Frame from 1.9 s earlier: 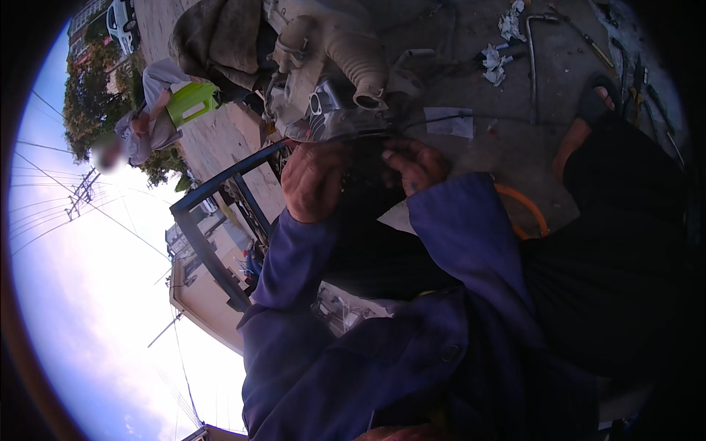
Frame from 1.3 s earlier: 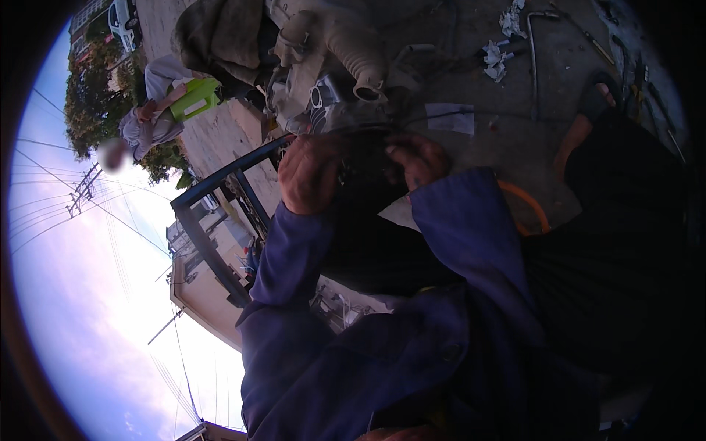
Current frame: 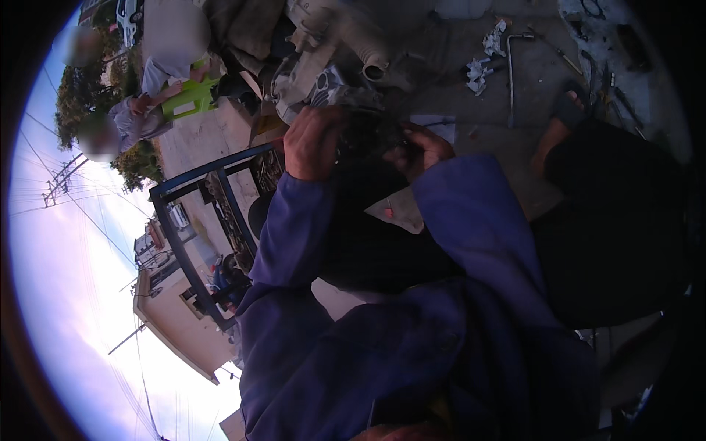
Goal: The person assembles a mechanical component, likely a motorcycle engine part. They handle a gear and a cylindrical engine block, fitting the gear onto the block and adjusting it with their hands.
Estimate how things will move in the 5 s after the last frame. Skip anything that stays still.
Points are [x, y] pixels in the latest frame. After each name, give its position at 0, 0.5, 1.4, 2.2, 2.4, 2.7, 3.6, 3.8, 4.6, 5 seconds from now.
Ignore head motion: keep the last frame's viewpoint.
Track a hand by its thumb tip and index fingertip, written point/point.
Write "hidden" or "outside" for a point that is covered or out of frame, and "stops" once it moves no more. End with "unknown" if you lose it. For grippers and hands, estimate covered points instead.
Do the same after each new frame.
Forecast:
dark metal sprocket gear: [389, 137] [428, 110] [404, 119] [371, 138] [368, 141] [365, 137] stops
left hand: [335, 125]/[339, 118] [349, 117]/[349, 111] [352, 116]/[348, 109] [347, 126]/[349, 116] [349, 130]/[353, 120] [350, 135]/[354, 124] [344, 146]/[352, 135] [338, 142]/[345, 133] [332, 137]/[339, 125] [334, 143]/[345, 128]
right hand: [405, 130]/[396, 127] [429, 120]/[418, 116] [410, 134]/[402, 116] [384, 143]/[381, 133] [383, 143]/[380, 132] [377, 138]/[378, 127] [372, 136]/[373, 123] [372, 141]/[374, 129] stops

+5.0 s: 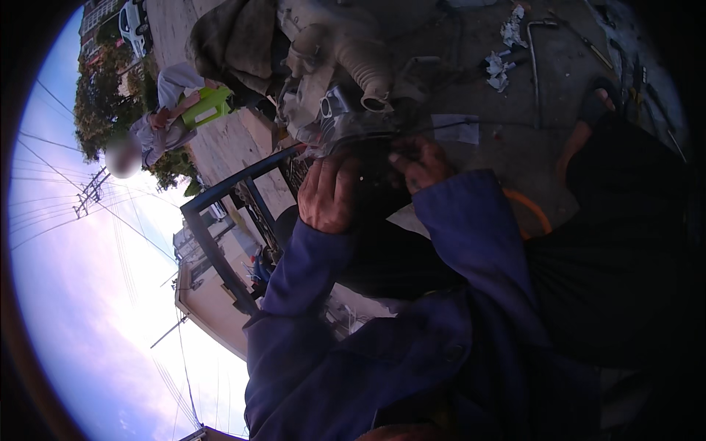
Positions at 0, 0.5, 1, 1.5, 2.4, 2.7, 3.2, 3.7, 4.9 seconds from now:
left hand: [346, 171]/[355, 159] [350, 170]/[354, 159] [360, 178]/[368, 167] [355, 175]/[363, 164] [345, 174]/[352, 169] [349, 176]/[356, 171] [366, 175]/[371, 160] [365, 171]/[368, 154] [359, 164]/[361, 142]
right hand: [390, 157]/[392, 145] [388, 158]/[389, 148] [388, 158]/[391, 144] [387, 157]/[390, 144] [389, 158]/[390, 146] [387, 158]/[389, 146] [387, 159]/[387, 142] [396, 157]/[389, 137] [382, 163]/[377, 137]

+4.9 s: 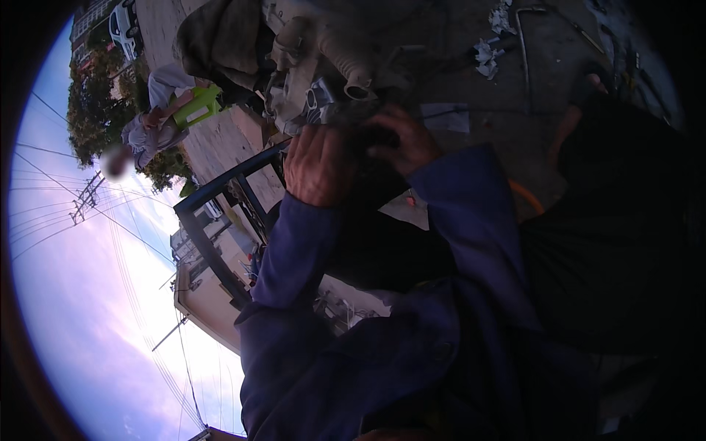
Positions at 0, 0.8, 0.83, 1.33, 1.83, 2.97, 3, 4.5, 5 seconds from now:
left hand: [346, 155]/[347, 133] [351, 147]/[360, 124] [351, 146]/[360, 124] [356, 143]/[360, 126] [355, 140]/[359, 124] [359, 146]/[368, 129] [358, 146]/[367, 129] [347, 166]/[355, 152] [350, 169]/[355, 152]
right hand: [370, 153]/[363, 127] [378, 150]/[370, 128] [378, 150]/[371, 129] [384, 143]/[380, 120] [377, 142]/[379, 125] [377, 138]/[371, 133] [375, 138]/[371, 133] [378, 144]/[373, 135] [389, 159]/[375, 146]

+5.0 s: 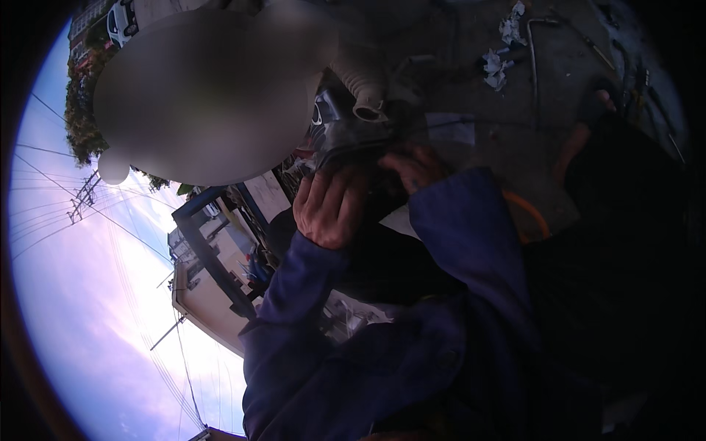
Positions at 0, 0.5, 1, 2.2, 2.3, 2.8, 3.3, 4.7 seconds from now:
dark metal sprocket gear: [372, 166] [382, 165] [407, 133] [438, 120] [437, 120] [439, 113] [443, 116] [417, 125]
left hand: [356, 188]/[362, 171] [355, 169]/[363, 155] [369, 146]/[372, 123] [376, 122]/[374, 100] [378, 122]/[375, 100] [372, 124]/[372, 98] [372, 123]/[372, 101] [363, 137]/[365, 119]
right hand: [395, 174]/[381, 160] [393, 150]/[390, 138] [404, 147]/[409, 135] [455, 133]/[463, 125] [455, 133]/[463, 124] [459, 130]/[465, 120] [449, 136]/[457, 103] [436, 130]/[429, 117]

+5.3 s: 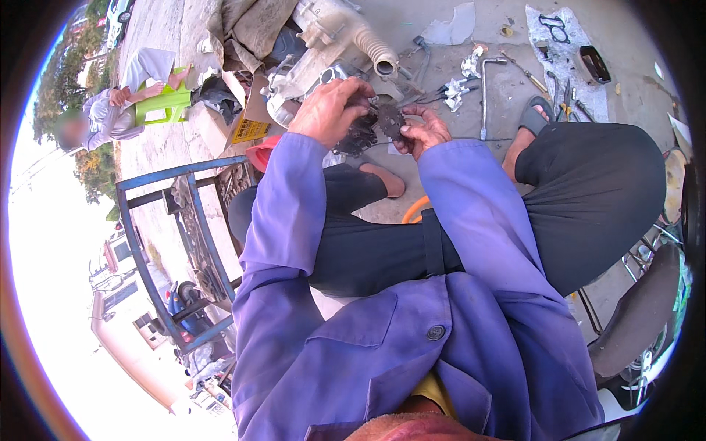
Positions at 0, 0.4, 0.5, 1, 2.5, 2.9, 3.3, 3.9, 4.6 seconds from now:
dark metal sprocket gear: [390, 121] [368, 140] [362, 141] [361, 132] stops
left hand: [358, 109]/[364, 94] [357, 113]/[363, 98] [357, 114]/[365, 98] [358, 121]/[369, 102] [354, 149]/[368, 118] [358, 149]/[367, 119] [357, 146]/[364, 118] [355, 145]/[359, 117] [350, 142]/[354, 118]
right hand: [403, 129]/[401, 112] [384, 145]/[376, 129] [379, 147]/[371, 130] [366, 139]/[358, 117] [368, 139]/[366, 131] stops

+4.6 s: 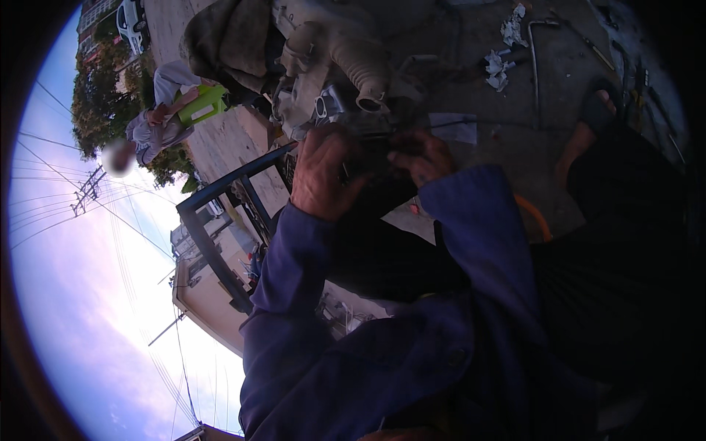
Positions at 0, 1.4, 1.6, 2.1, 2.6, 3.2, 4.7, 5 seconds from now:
left hand: [360, 174]/[356, 154] [372, 172]/[373, 141] [373, 171]/[373, 139] [372, 168]/[369, 143] [370, 168]/[369, 144] [368, 167]/[371, 145] [348, 151]/[354, 133] [349, 147]/[353, 132]
right hand: [390, 157]/[390, 142] [404, 155]/[393, 142] [403, 153]/[393, 142] [390, 159]/[386, 140] [389, 164]/[388, 141] [388, 160]/[385, 145] [386, 157]/[381, 154] [389, 163]/[384, 156]

